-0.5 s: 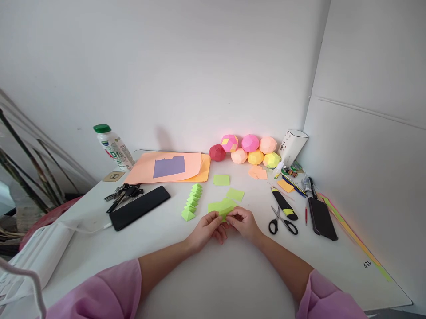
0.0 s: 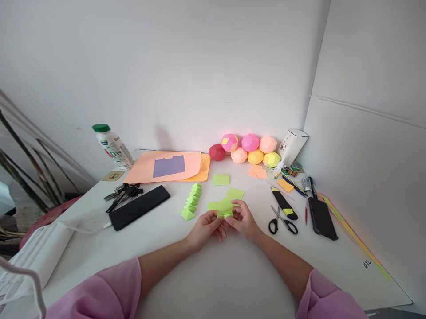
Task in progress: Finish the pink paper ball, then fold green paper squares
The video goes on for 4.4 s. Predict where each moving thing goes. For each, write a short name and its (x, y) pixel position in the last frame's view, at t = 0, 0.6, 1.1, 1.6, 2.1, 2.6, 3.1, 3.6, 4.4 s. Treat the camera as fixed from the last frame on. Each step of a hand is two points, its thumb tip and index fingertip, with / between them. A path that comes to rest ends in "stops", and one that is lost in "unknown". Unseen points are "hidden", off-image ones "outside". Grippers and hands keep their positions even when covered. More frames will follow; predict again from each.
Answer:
right hand: (227, 217)/(230, 206) (227, 215)/(230, 220) (226, 213)/(233, 220) (226, 213)/(233, 220) (226, 212)/(232, 221) (227, 215)/(230, 223) (228, 224)/(228, 223) (232, 214)/(232, 215) (229, 217)/(232, 221)

